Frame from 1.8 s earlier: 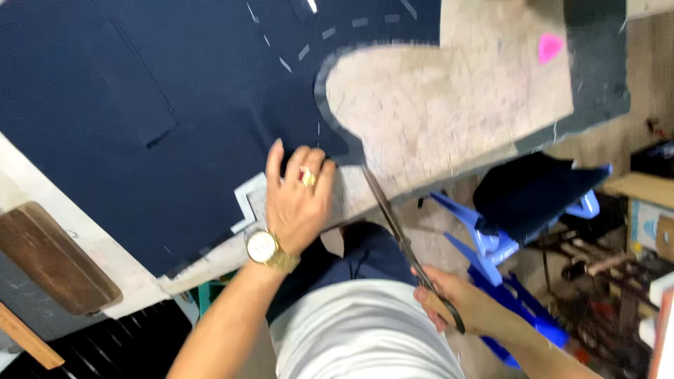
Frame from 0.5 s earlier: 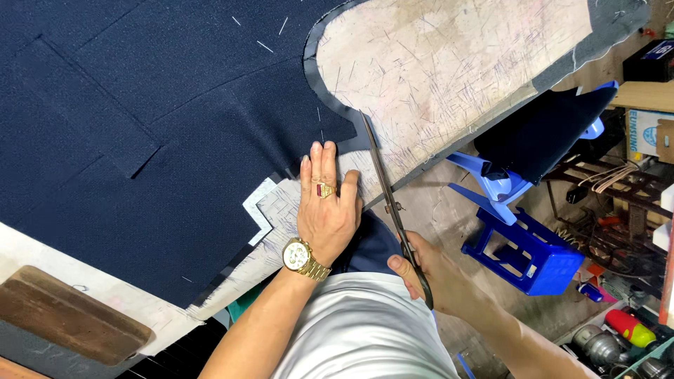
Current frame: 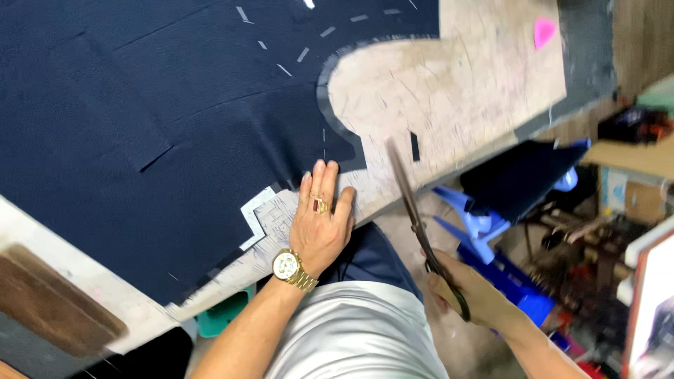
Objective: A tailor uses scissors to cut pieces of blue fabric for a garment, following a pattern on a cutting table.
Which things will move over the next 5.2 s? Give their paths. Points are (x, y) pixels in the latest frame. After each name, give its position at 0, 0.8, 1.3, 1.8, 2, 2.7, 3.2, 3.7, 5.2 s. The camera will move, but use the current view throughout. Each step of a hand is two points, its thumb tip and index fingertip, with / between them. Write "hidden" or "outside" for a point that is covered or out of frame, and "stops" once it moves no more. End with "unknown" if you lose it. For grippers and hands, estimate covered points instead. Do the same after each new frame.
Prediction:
large tailor's scissors: (417, 226) (435, 188) (430, 191) (427, 191) (426, 192) (411, 194) (403, 201) (390, 200) (360, 199)
navy jacket front panel: (195, 111) (195, 111) (195, 111) (195, 111) (195, 111) (195, 111) (195, 111) (195, 111) (193, 86)
left hand: (343, 206)/(348, 191) (347, 196)/(348, 189) (347, 194)/(346, 191) (347, 195)/(348, 189) (346, 197)/(347, 189) (348, 196)/(349, 185) (348, 199)/(349, 187) (365, 162)/(350, 152) (332, 159)/(330, 160)
right hand: (427, 277)/(414, 265) (459, 228)/(471, 227) (450, 233)/(469, 231) (450, 234)/(466, 236) (445, 235)/(458, 235) (428, 243)/(429, 238) (416, 246)/(418, 237) (394, 247)/(409, 252) (357, 247)/(361, 242)

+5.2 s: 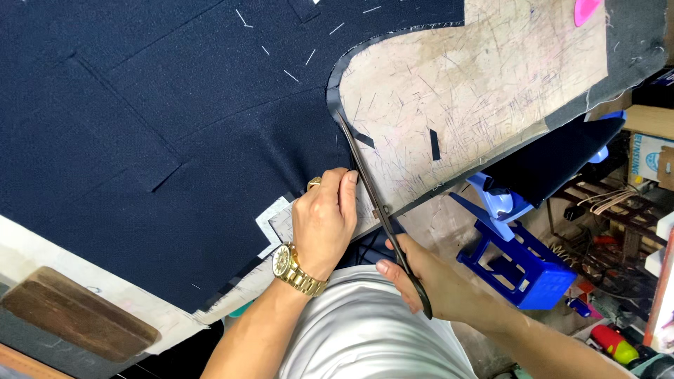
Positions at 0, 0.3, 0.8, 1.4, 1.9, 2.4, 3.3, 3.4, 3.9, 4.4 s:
large tailor's scissors: (380, 212) (373, 206) (365, 207) (359, 198) (346, 199) (337, 194) (426, 218) (490, 247) (548, 228) (481, 199)
navy jacket front panel: (200, 121) (208, 118) (211, 112) (213, 116) (215, 110) (216, 112) (197, 103) (193, 106) (197, 102) (197, 102)
curved dark fabric trimming: (361, 137) (361, 137) (361, 137) (361, 137) (361, 137) (361, 137) (449, 169) (465, 159) (451, 165) hidden
left hand: (350, 177)/(348, 177) (344, 178)/(344, 178) (325, 174)/(325, 177) (321, 171)/(322, 173) (310, 164)/(312, 169) (301, 158)/(301, 165) (340, 192)/(346, 179) (335, 187)/(344, 179) (407, 186)/(434, 144) (395, 205)/(393, 190)
right hand: (379, 264)/(383, 255) (368, 261)/(372, 251) (349, 265)/(356, 259) (341, 253)/(348, 257) (323, 253)/(327, 255) (308, 247)/(316, 240) (394, 232)/(355, 274) (458, 244)/(439, 254) (491, 254)/(484, 244) (494, 235)/(494, 231)

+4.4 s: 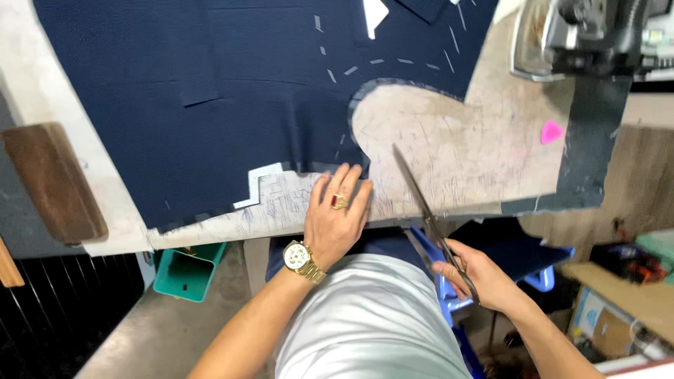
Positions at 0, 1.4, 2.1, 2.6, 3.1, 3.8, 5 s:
large tailor's scissors: (431, 221) (447, 163) (455, 139) (443, 131) (443, 131) (443, 131) (463, 173)
left hand: (365, 195)/(369, 182) (317, 164)/(289, 164) (246, 141)/(233, 124) outside unknown
right hand: (432, 266)/(433, 266) (484, 196)/(481, 193) (473, 188)/(479, 147) (281, 213)/(277, 194) (246, 210)/(253, 195) (381, 179)/(379, 166) (510, 192)/(528, 193)

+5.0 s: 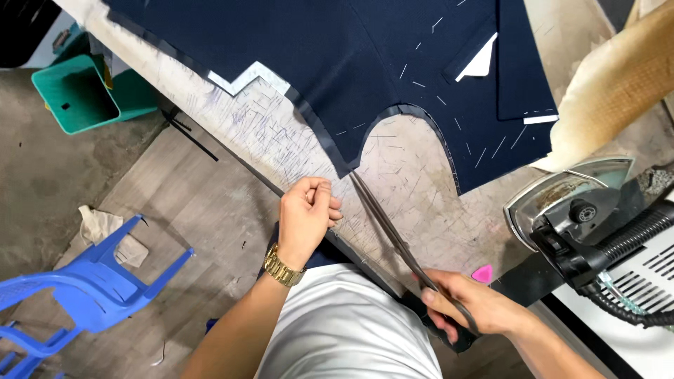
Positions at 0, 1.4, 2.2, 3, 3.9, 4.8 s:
large tailor's scissors: (402, 247) (380, 226) (381, 219) (375, 203) (375, 196) (414, 55)
long dark fabric strip: (327, 144) (323, 138) (325, 139) (322, 137) (323, 139) (323, 125)
left hand: (328, 184)/(333, 190) (342, 170)/(344, 179) (341, 170)/(344, 181) (340, 171)/(344, 179) (339, 172)/(345, 179) (352, 146)/(348, 138)
right hand: (418, 293)/(428, 306) (387, 274)/(381, 271) (387, 266)/(393, 271) (383, 254)/(390, 260) (383, 246)/(391, 251) (363, 116)/(394, 106)

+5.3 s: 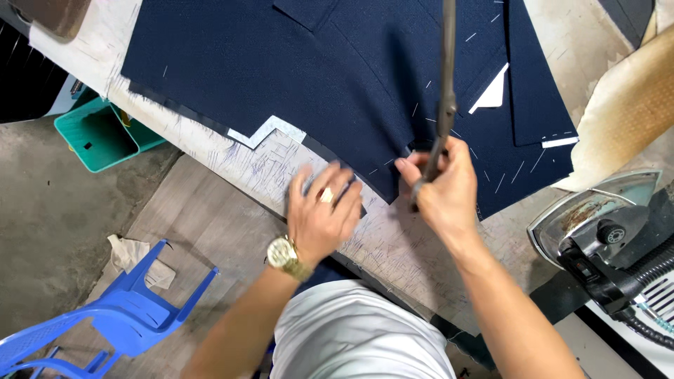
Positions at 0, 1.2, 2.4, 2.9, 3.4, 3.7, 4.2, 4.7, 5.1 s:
large tailor's scissors: (448, 107) (427, 233) (404, 215) (400, 210) (398, 206) (393, 200) (390, 197) (383, 188) (375, 180)
navy jacket front panel: (353, 58) (335, 62) stops
long dark fabric strip: (338, 165) (351, 182) (344, 176) (343, 172) (340, 170) (339, 172) (337, 170) stops
left hand: (351, 189)/(356, 181) (330, 172)/(342, 189) (344, 174)/(348, 185) stops
right hand: (402, 164)/(432, 145) (458, 279)/(465, 290) (422, 264)/(423, 257) (420, 259)/(423, 255) (418, 254)/(426, 251) (411, 247)/(417, 244) (410, 243)/(420, 241) (404, 235)/(414, 233) (397, 227)/(415, 227)

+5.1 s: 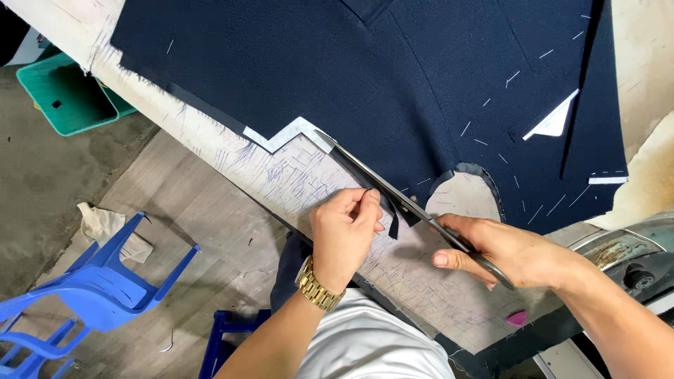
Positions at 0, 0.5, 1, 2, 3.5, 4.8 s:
large tailor's scissors: (409, 202) (408, 197) (406, 194) (416, 208) (193, 214) (196, 210)
left hand: (374, 194)/(378, 206) (375, 194)/(379, 206) (374, 193)/(378, 205) (354, 210)/(358, 215) (200, 122)/(218, 122) (201, 122)/(217, 122)
right hand: (432, 262)/(448, 260) (433, 257)/(438, 249) (432, 253)/(442, 249) (460, 291)/(471, 285) (119, 241)/(148, 231) (122, 235)/(148, 225)

